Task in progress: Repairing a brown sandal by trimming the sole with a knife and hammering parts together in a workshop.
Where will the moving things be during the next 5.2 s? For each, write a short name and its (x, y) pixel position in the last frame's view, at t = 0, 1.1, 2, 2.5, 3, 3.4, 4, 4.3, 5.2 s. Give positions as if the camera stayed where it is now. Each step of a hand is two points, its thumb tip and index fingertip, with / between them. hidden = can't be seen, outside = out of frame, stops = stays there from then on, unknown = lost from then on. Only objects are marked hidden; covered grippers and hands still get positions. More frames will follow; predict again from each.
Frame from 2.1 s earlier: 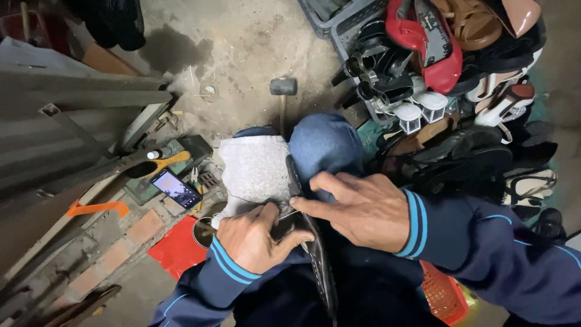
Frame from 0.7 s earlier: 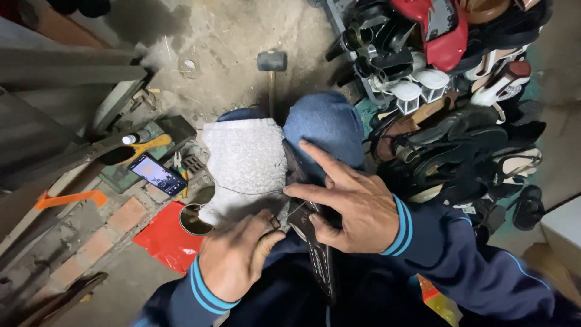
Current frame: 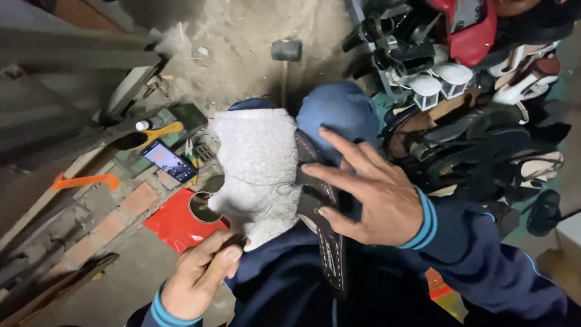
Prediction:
brown Nike sandal: (322, 216) (322, 242) (321, 216) (327, 211) (332, 213) (359, 196) (304, 230) (293, 226) (299, 214)
stitching awl: (241, 242) (293, 241) (286, 200) (282, 204) (293, 195) (287, 191) (173, 216) (178, 196) (178, 192)
thin sewing thread: (277, 200) (308, 200) (358, 187) (368, 172) (247, 174) stops
left hand: (234, 248)/(240, 260) (296, 251)/(305, 216) (300, 207)/(295, 189) (296, 208)/(287, 181) (308, 193)/(300, 169) (300, 193)/(301, 164) (211, 198)/(194, 175) (212, 181)/(197, 157) (195, 181)/(188, 164)
right hand: (322, 206)/(306, 171) (303, 228)/(305, 225) (369, 185)/(383, 209) (402, 185)/(397, 211) (357, 313)/(367, 227) (410, 262)/(398, 197) (283, 311)/(297, 239) (351, 222)/(337, 202) (311, 244)/(307, 220)

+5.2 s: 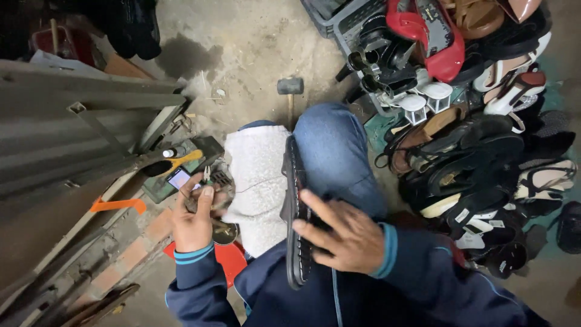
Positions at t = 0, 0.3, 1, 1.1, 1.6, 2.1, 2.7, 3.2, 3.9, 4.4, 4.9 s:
brown Nike sandal: (296, 211) (331, 198) (369, 174) (369, 172) (370, 172) (356, 186) (312, 188) (305, 199) (309, 200) (306, 202) (281, 205)
stitching awl: (194, 200) (202, 210) (329, 165) (331, 163) (334, 159) (327, 164) (287, 168) (276, 173) (289, 168) (290, 173) (257, 180)
thin sewing thread: (252, 183) (252, 183) (252, 183) (252, 183) (252, 183) (252, 183) hidden hidden hidden (312, 167) (282, 176)
left hand: (208, 190)/(203, 177) (212, 213)/(207, 198) (322, 189)/(327, 163) (324, 187)/(329, 160) (325, 183)/(331, 159) (310, 188)/(321, 163) (286, 181)/(298, 162) (283, 179)/(284, 166) (290, 172)/(286, 172) (293, 174)/(283, 177) (273, 183)/(243, 193)
right hand: (309, 241)/(300, 211) (327, 226)/(335, 192) (386, 198)/(398, 167) (383, 197)/(400, 162) (379, 200)/(399, 166) (362, 213)/(374, 184) (314, 198)/(311, 181) (364, 184)/(371, 178) (341, 197)/(334, 193) (327, 175)/(312, 148) (318, 170)/(306, 147)

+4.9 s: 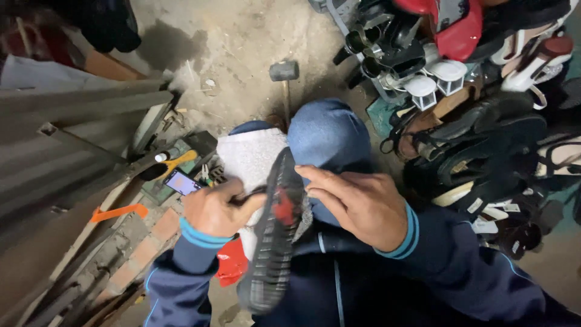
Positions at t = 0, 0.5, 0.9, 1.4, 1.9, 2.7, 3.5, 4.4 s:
brown Nike sandal: (276, 227) (282, 237) (305, 222) (347, 196) (350, 195) (347, 196) (324, 216) (326, 215)
stitching awl: (250, 193) (201, 224) (248, 220) (293, 197) (303, 186) (310, 180) (285, 191) (286, 191)
thin sewing thread: (276, 186) (253, 191) (250, 193) (245, 198) stops
left hand: (267, 196)/(236, 208) (220, 215)/(217, 219) (259, 214)/(260, 208) (291, 209)/(293, 195) (302, 195)/(300, 196) (313, 170)/(313, 164) (298, 190)/(291, 176) (300, 180)/(296, 169)
right hand: (314, 187)/(299, 164) (309, 204)/(296, 177) (315, 305)/(308, 258) (402, 224)/(388, 193) (401, 229)/(385, 194) (393, 229)/(377, 193) (394, 213)/(380, 189) (358, 252)/(379, 206)

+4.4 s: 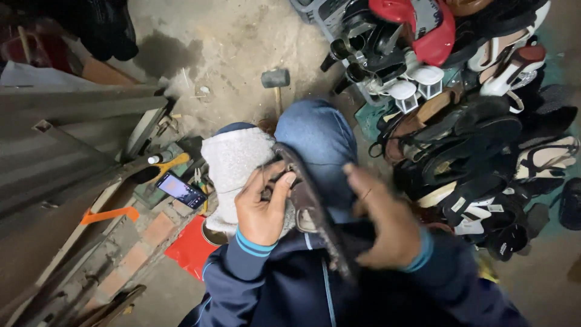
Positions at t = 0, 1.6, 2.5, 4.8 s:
brown Nike sandal: (313, 209) (325, 197) (346, 194) (287, 193)
stitching awl: (274, 184) (274, 185) (310, 193) hidden
left hand: (288, 174)/(284, 164) (290, 183)/(283, 165) (303, 218)/(306, 194) (274, 188)/(290, 180)
right hand: (342, 242)/(362, 198) (425, 216)/(427, 223) (388, 201)/(381, 190) (398, 176)/(387, 163)

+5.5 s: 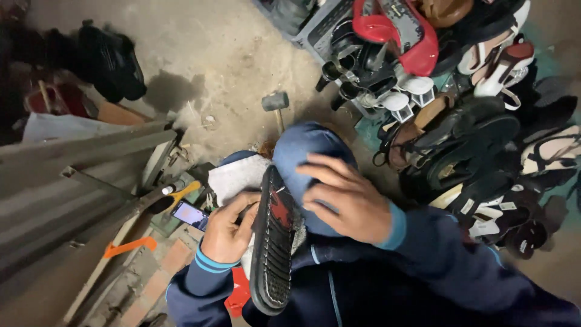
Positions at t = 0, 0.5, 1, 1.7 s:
brown Nike sandal: (274, 238) (270, 240) (267, 250) (267, 250)
thin sewing thread: hidden (287, 181) (295, 165) (352, 170)
left hand: (258, 200)/(271, 196) (250, 201)/(259, 193) (271, 175)/(263, 140) (287, 161)/(290, 137)
right hand: (310, 201)/(307, 200) (300, 191)/(291, 184) (323, 164)/(302, 157) (375, 174)/(362, 175)

